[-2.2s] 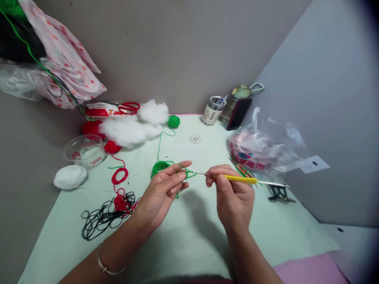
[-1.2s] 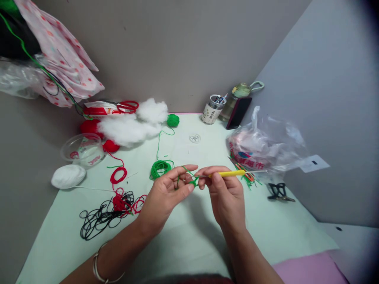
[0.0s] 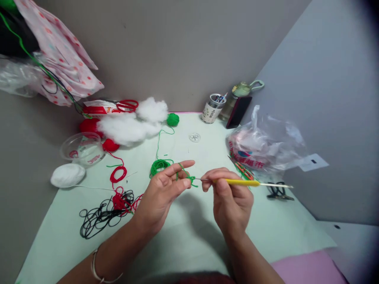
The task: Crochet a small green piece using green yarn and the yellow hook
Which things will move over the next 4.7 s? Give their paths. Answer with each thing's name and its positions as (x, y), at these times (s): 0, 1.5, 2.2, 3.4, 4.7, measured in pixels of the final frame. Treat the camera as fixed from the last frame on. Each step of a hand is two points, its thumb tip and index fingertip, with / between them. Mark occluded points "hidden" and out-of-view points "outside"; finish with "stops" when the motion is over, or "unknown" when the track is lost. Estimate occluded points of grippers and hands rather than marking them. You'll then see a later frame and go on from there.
yellow crochet hook: (239, 182) (235, 174) (214, 214) (233, 172) (230, 190)
right hand: (217, 178)/(208, 179) (217, 173)/(205, 176) (199, 189)/(189, 184) (218, 172)/(207, 175) (205, 181)/(197, 176)

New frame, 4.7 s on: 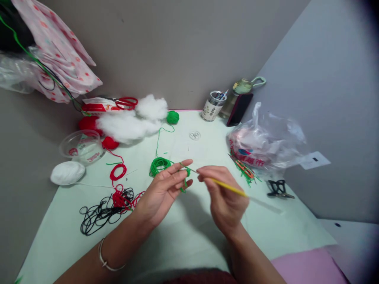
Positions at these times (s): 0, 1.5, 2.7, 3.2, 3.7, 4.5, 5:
yellow crochet hook: (230, 188) (228, 198) (225, 203) (230, 175) (237, 182) (232, 178) (238, 177)
small green crochet piece: (187, 174) (193, 177) (194, 179) (193, 177) (191, 178) (191, 178) (187, 174)
right hand: (204, 178)/(197, 173) (201, 181)/(193, 179) (203, 182)/(196, 176) (209, 172)/(200, 171) (215, 178)/(204, 176) (211, 174)/(201, 175) (213, 173)/(204, 172)

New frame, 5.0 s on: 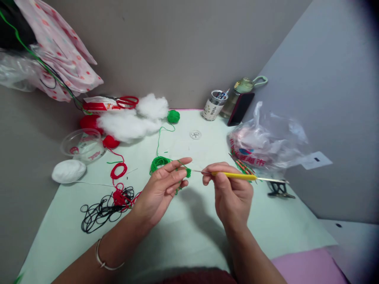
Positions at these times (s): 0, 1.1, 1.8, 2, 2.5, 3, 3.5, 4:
yellow crochet hook: (238, 176) (229, 175) (229, 204) (208, 216) (229, 188) (230, 179) (237, 179) (231, 171)
small green crochet piece: (188, 173) (193, 179) stops
left hand: (191, 169)/(192, 161) (195, 177)/(195, 163) (191, 179)/(191, 163) (197, 181)/(193, 161) (199, 178)/(194, 162) (196, 176)/(194, 165) (194, 177)/(193, 163) (197, 178)/(195, 162)
right hand: (213, 172)/(204, 171) (210, 172)/(201, 173) (203, 190)/(192, 183) (193, 189)/(183, 182) (200, 180)/(192, 176) (208, 172)/(200, 172) (215, 177)/(203, 175) (214, 169)/(204, 170)

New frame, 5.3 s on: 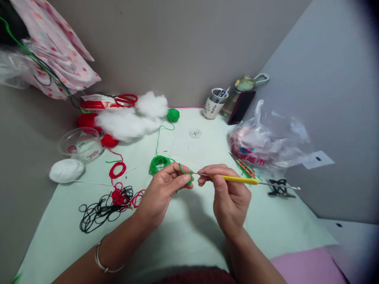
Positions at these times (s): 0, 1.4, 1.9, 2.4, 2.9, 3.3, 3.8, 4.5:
yellow crochet hook: (238, 179) (239, 192) (213, 215) (214, 205) (231, 177) (239, 177) (213, 208) (233, 203)
left hand: (195, 174)/(190, 174) (192, 177)/(189, 157) (195, 174)/(193, 161) (196, 175)/(192, 159) (197, 178)/(193, 160) (194, 178)/(193, 163) (197, 182)/(192, 160) (193, 180)/(190, 161)
right hand: (214, 174)/(205, 173) (212, 184)/(200, 183) (196, 189)/(186, 183) (195, 183)/(187, 178) (208, 172)/(199, 171) (217, 175)/(206, 175) (197, 185)/(185, 178) (204, 191)/(193, 186)

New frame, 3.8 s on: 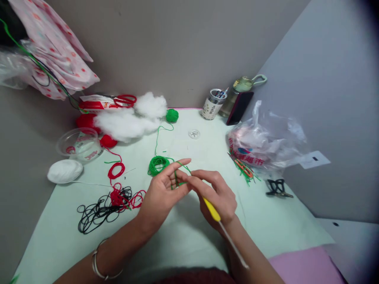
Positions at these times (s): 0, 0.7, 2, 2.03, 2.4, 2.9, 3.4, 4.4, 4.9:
yellow crochet hook: (211, 208) (230, 203) (232, 175) (231, 175) (234, 171) (226, 176) (227, 175) (224, 170) (238, 182)
left hand: (196, 182)/(191, 161) (192, 180)/(188, 161) (189, 170)/(189, 162) (189, 171)/(189, 162) (190, 173)/(190, 166) (195, 178)/(190, 160) (189, 178)/(184, 161) stops
right hand: (195, 185)/(184, 178) (203, 190)/(192, 186) (212, 171)/(203, 171) (211, 171)/(202, 171) (218, 168)/(208, 171) (205, 172)/(197, 171) (207, 172)/(199, 171) (210, 168)/(202, 170) (214, 178)/(204, 178)

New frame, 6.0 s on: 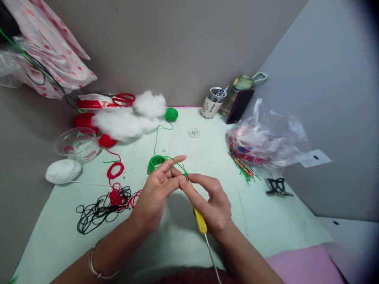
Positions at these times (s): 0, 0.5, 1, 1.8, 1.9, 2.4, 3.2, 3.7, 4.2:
yellow crochet hook: (200, 219) (233, 176) (250, 178) (237, 177) (237, 177) (236, 179) (236, 182) (233, 172) (228, 175)
small green crochet piece: (186, 175) (184, 177) (178, 169) (183, 175) (184, 175) (184, 176) (184, 176) (189, 179) (191, 180)
left hand: (188, 174)/(186, 157) (187, 175)/(186, 156) (183, 169)/(186, 157) (187, 171)/(185, 169) (188, 171)/(184, 169) (188, 170)/(184, 171) (188, 171)/(184, 172) (194, 177)/(189, 174) (196, 180)/(188, 157)
right hand: (188, 190)/(176, 183) (211, 173)/(202, 175) (223, 170)/(213, 168) (213, 173)/(205, 173) (213, 173)/(205, 173) (212, 175)/(204, 174) (211, 176)/(202, 176) (215, 170)/(206, 174) (208, 174)/(197, 175)

